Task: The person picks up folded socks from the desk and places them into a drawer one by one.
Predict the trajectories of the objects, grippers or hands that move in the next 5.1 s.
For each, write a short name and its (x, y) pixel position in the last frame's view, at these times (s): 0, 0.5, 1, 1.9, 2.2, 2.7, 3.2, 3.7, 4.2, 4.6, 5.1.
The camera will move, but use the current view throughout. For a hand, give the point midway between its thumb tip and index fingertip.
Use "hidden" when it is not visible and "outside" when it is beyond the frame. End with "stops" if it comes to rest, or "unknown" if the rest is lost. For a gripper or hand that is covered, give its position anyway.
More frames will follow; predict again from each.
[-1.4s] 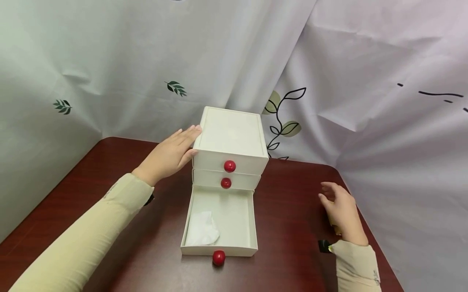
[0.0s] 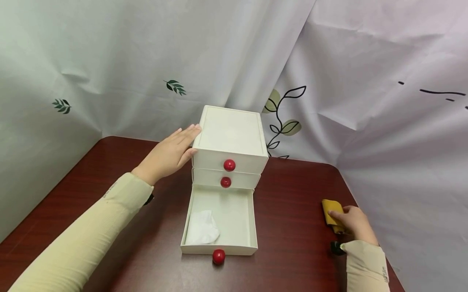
folded yellow sock: (334, 216) (333, 215) (328, 211) (306, 197) (298, 196) (273, 203) (247, 212) (233, 215) (229, 216) stops
right hand: (338, 212) (335, 214) (331, 209) (307, 194) (299, 192) (271, 197) (243, 204) (229, 208) (230, 212) (229, 219) (231, 215)

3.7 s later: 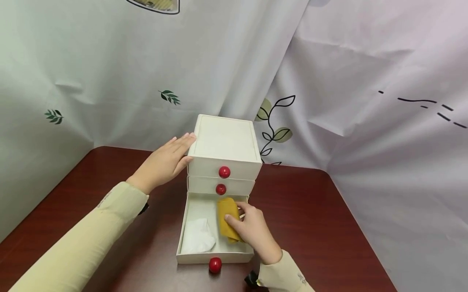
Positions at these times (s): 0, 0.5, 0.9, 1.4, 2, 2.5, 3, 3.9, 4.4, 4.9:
white drawer with red knob: (216, 231) (216, 231) (216, 231) (216, 231) (216, 231) (216, 231) (216, 231) (217, 218) (218, 210) hidden
right hand: (225, 213) (225, 218) (225, 225) (227, 221) (221, 235) (217, 274) (215, 287) (210, 261) (212, 243) unknown

